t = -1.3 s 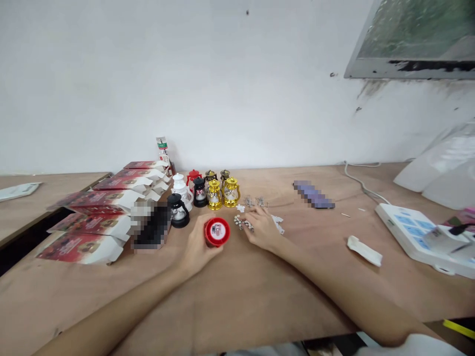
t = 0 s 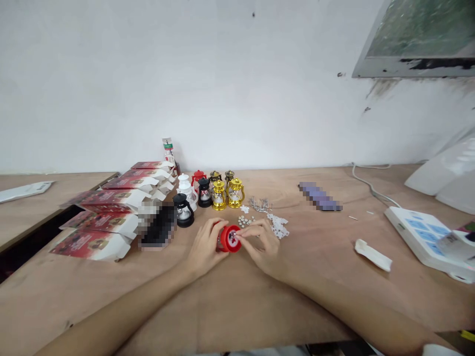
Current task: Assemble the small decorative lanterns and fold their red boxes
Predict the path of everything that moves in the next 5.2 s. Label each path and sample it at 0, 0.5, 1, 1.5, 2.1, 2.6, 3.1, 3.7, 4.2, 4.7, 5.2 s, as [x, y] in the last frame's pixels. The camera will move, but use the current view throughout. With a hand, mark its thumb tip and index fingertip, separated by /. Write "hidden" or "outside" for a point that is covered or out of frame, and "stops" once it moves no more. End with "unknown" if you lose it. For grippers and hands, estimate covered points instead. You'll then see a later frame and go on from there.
small red lantern: [229, 238] [220, 229] [227, 239] [226, 236] [225, 234] [231, 238] [226, 235] [224, 233] [225, 233] [225, 233] [227, 237]
white plastic battery cover: hidden hidden hidden hidden hidden hidden hidden hidden hidden [242, 222] [235, 231]
left hand: [228, 248]/[230, 225] [225, 237]/[219, 217] [227, 248]/[227, 224] [225, 246]/[225, 223] [224, 244]/[224, 220] [229, 249]/[231, 224] [229, 244]/[228, 221] [232, 242]/[224, 222] [231, 242]/[223, 222] [231, 243]/[224, 222] [230, 247]/[227, 224]
right hand: [240, 235]/[240, 238] [249, 221]/[242, 223] [245, 226]/[241, 227] [242, 231]/[240, 236] [239, 229]/[241, 232] [240, 233]/[239, 237] [238, 241]/[229, 231] [264, 209]/[261, 206] [267, 213]/[267, 213] [243, 224]/[244, 221] [243, 236]/[235, 236]

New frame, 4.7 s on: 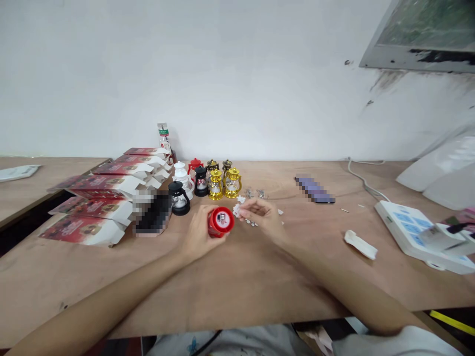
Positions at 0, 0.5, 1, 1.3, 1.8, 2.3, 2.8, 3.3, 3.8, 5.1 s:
white plastic battery cover: [237, 211] [230, 220] [228, 227] [228, 226] [228, 230] [228, 229] [227, 226] hidden hidden hidden
left hand: [226, 231]/[220, 211] [225, 235]/[223, 213] [225, 236]/[224, 214] [225, 236]/[224, 213] [227, 240]/[226, 217] [225, 240]/[225, 217] [229, 239]/[224, 214] [219, 230]/[221, 208] stops
right hand: [239, 212]/[240, 210] [238, 224]/[230, 224] [231, 231]/[231, 234] [231, 232]/[229, 235] [231, 233]/[228, 234] [233, 234]/[228, 234] [226, 239]/[226, 234] [230, 231]/[232, 219] [228, 232]/[231, 221] [240, 202]/[240, 202]

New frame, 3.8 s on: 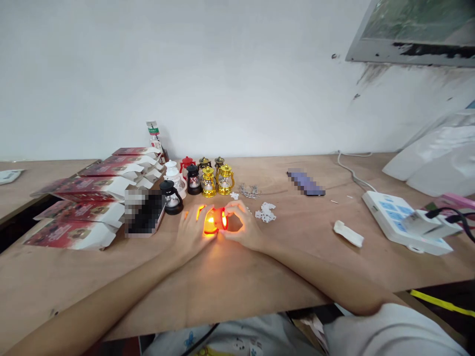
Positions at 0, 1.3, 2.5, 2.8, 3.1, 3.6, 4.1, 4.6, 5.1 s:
small red lantern: [215, 221] [213, 219] [213, 217] [212, 217] [211, 218] [209, 218] [211, 216] [199, 213] [183, 213]
left hand: [212, 229]/[213, 208] [213, 228]/[209, 206] [212, 227]/[209, 204] [212, 226]/[210, 205] [210, 227]/[211, 206] [211, 225]/[208, 207] [211, 224]/[208, 206] [206, 219]/[200, 204] [192, 221]/[178, 202]
right hand: [221, 229]/[224, 218] [233, 199]/[233, 199] [225, 208]/[222, 212] [221, 208]/[218, 211] [220, 213]/[215, 215] [226, 225]/[208, 208] [255, 197]/[252, 195] [257, 187]/[256, 189] [232, 218]/[229, 211]

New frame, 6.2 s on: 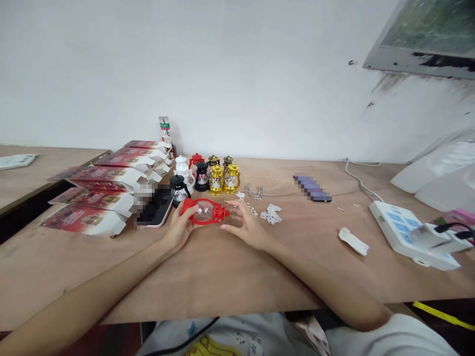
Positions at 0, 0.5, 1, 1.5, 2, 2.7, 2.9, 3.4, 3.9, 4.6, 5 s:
small red lantern: [203, 212] [205, 212] [205, 212] [211, 208] [213, 212] [223, 210] [221, 205] [230, 210] stops
red printed cardboard box: [106, 176] [106, 176] [106, 176] [106, 176] [106, 176] [106, 176] [106, 176] [106, 176] [113, 176] [183, 123] [220, 142]
thin wire lantern handle: [229, 216] [231, 217] [230, 217] [234, 210] [237, 209] hidden hidden hidden hidden hidden hidden
left hand: [200, 206]/[194, 205] [200, 206]/[198, 206] [199, 206]/[199, 204] [207, 208]/[200, 200] [207, 209]/[203, 207] [222, 222]/[209, 209] [219, 217]/[203, 205] [175, 195]/[174, 179] [125, 184]/[128, 171] [211, 150]/[214, 112] [220, 161]/[231, 128]
right hand: [220, 228]/[225, 206] [220, 228]/[222, 207] [219, 231]/[221, 208] [228, 221]/[229, 208] [233, 218]/[234, 208] [225, 226]/[215, 223] [230, 220]/[246, 193] [225, 213]/[231, 197] [239, 202]/[244, 183] [235, 124]/[218, 124] [235, 145]/[233, 151]

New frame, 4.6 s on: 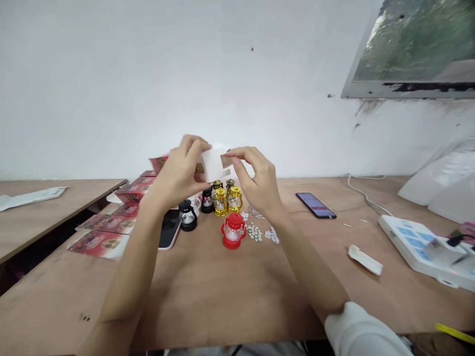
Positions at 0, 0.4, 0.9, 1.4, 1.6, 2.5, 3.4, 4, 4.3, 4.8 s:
small red lantern: [234, 230] [234, 230] [234, 230] [234, 230] [234, 230] [234, 230] [234, 230] [232, 232] [222, 201] [254, 165]
red printed cardboard box: [194, 166] [221, 175] [227, 169] [225, 166] [223, 168] [220, 177] [209, 165] [200, 167] [210, 164] [231, 191]
left hand: [216, 178]/[217, 151] [223, 186]/[231, 160] [224, 185]/[231, 164] [229, 181]/[220, 164] [224, 172]/[215, 152] [229, 186]/[226, 169] [203, 157]/[188, 134] [200, 172]/[195, 141] [214, 181]/[207, 151] [231, 201]/[233, 173]
right hand: [232, 159]/[219, 160] [235, 173]/[234, 178] [242, 166]/[239, 157] [239, 170]/[235, 152] [237, 167]/[237, 157] [228, 174]/[232, 164] [207, 197]/[202, 183] [232, 230]/[230, 220] [230, 180]/[225, 171] [278, 145]/[266, 141]

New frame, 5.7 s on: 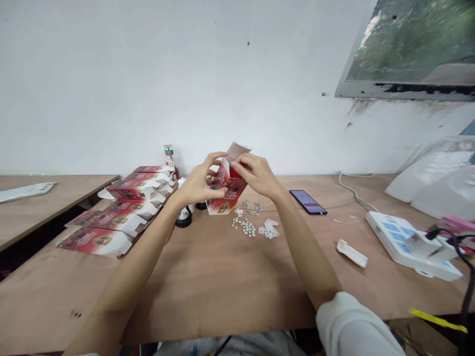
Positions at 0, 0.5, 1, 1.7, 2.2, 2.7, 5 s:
red printed cardboard box: [226, 187] [225, 186] [224, 190] [222, 189] [219, 184] [214, 184] [199, 174]
left hand: [223, 191]/[230, 158] [219, 184]/[231, 163] [216, 186]/[231, 151] [218, 185]/[225, 171] [218, 175]/[211, 146] [214, 169]/[222, 153] unknown
right hand: [231, 163]/[233, 172] [243, 153]/[238, 137] [240, 152]/[225, 153] [238, 159]/[225, 160] [237, 156]/[224, 152] [222, 177]/[214, 156] [129, 204]/[129, 188]

